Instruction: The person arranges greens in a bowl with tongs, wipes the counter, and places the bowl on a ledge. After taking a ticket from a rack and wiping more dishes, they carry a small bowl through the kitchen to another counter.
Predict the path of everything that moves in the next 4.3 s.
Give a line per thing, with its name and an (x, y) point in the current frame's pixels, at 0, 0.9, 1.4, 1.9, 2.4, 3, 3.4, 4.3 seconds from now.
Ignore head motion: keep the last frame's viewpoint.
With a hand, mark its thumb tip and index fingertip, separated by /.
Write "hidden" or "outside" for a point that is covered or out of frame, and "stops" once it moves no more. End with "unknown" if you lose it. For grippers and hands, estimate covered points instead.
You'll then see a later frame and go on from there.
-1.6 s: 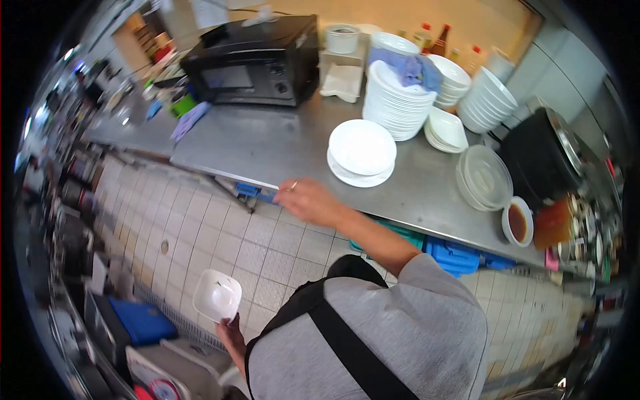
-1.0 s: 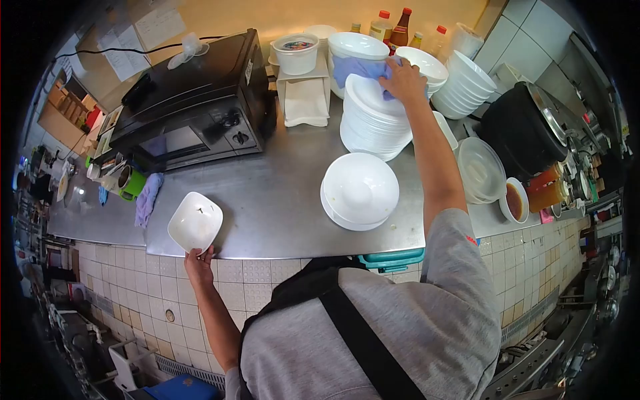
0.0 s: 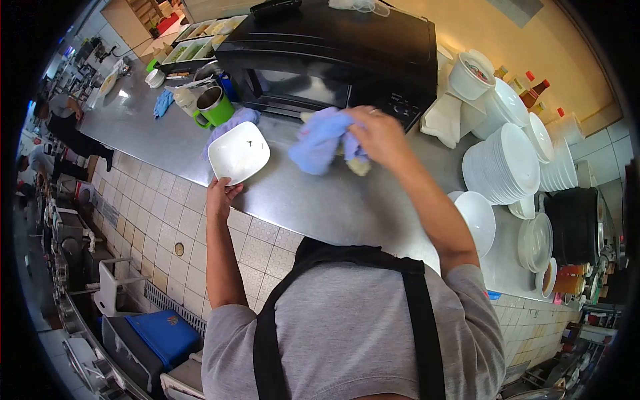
purple cloth: (345, 138) (487, 243) (454, 237) (505, 260) (488, 268) (529, 184) (546, 218) (372, 158)
light blue cloth: (316, 143) (344, 147) stops
pale yellow cloth: (357, 164) (324, 149) (324, 149) (324, 149) (324, 149) (324, 149) (324, 149) (325, 160)
left hand: (226, 178)/(229, 174) (446, 215)/(449, 208) (457, 207)/(449, 217) (465, 209)/(448, 216) (448, 204)/(445, 200) (439, 202)/(432, 187) (379, 200)/(382, 186) (327, 167)/(321, 140)
right hand: (352, 128)/(344, 115) (489, 237)/(496, 225) (454, 229)/(455, 220) (507, 253)/(505, 240) (488, 255)/(482, 250) (539, 179)/(539, 166) (561, 203)/(554, 182) (368, 165)/(370, 149)

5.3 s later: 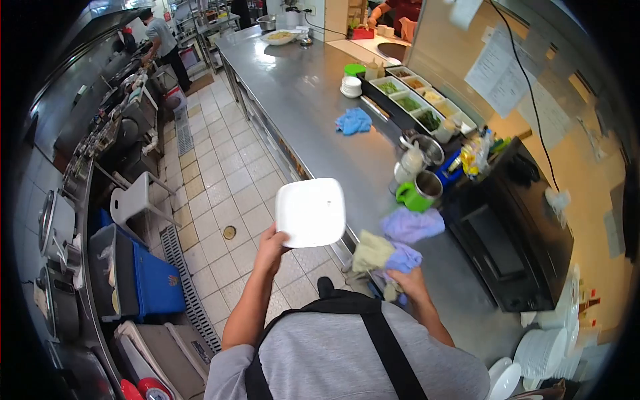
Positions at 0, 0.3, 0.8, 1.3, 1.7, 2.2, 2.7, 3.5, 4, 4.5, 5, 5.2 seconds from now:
small square white bowl: (310, 212) (222, 218) (189, 242) (184, 148) (175, 149) (169, 97) (171, 84) (214, 42) (237, 34) (283, 16) (309, 6) (325, 2)
purple cloth: (402, 259) (358, 144) (367, 147) (367, 147) hidden hidden hidden hidden hidden hidden hidden hidden
pale yellow cloth: (371, 251) (341, 129) hidden hidden hidden hidden hidden hidden hidden hidden hidden hidden
left hand: (287, 237)/(291, 221) (215, 245)/(214, 234) (187, 258)/(187, 256) (181, 163)/(182, 162) (176, 159)/(176, 161) (167, 106)/(168, 107) (174, 87)/(174, 89) (209, 47)/(210, 48) (232, 38)/(233, 40) (277, 20)/(279, 21) (304, 10)/(306, 10) (321, 6)/(322, 7)
right hand: (389, 271)/(394, 250) (348, 158)/(362, 133) (297, 86)/(300, 79) (262, 62)/(264, 62) (210, 51)/(210, 51) (211, 47)/(212, 47) (229, 32)/(231, 31) (243, 27)/(245, 27) (263, 19)/(266, 19) (286, 30)/(288, 32) (328, 19)/(329, 21) (334, 24)/(335, 26)

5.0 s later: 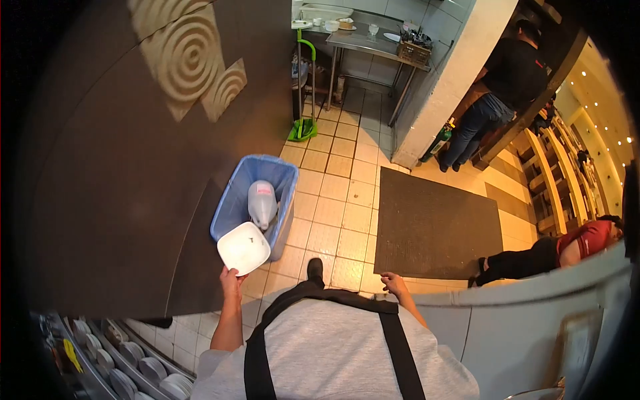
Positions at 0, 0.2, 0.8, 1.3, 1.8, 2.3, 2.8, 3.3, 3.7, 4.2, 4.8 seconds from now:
small square white bowl: (244, 248) (282, 167) (343, 61) (327, 19) (303, 17) (307, 8) hidden hidden hidden hidden hidden
left hand: (237, 271)/(235, 260) (268, 195)/(269, 188) (328, 83)/(329, 82) (319, 33)/(319, 33) (299, 25)/(298, 26) (324, 26)/(326, 28) (368, 164)/(373, 168) (382, 182)/(386, 182) (375, 230)/(378, 226) (374, 323)/(377, 315) outside/(335, 397)
right hand: (381, 278)/(382, 276) (384, 261)/(385, 260) (403, 156)/(405, 160) (378, 113)/(384, 119) (371, 78)/(374, 85) (358, 76)/(362, 81) (319, 92)/(322, 95) (306, 146)/(304, 147) (295, 216)/(291, 218) (277, 320)/(276, 320) outside/(237, 397)

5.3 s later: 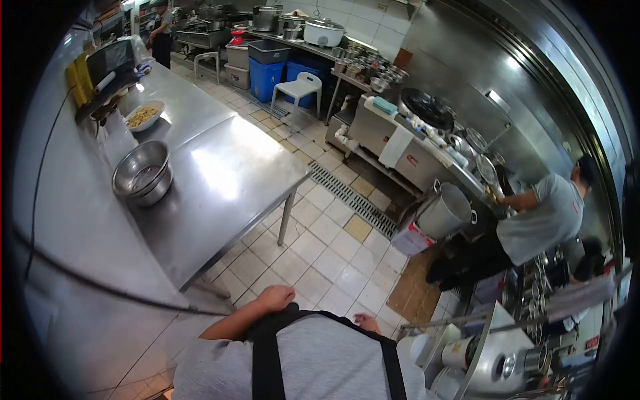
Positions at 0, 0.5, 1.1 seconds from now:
left hand: (293, 296)/(291, 296) (268, 141)/(269, 143) (247, 116)/(248, 117)
right hand: (357, 317)/(355, 315) (389, 246)/(388, 248) (354, 147)/(353, 150)

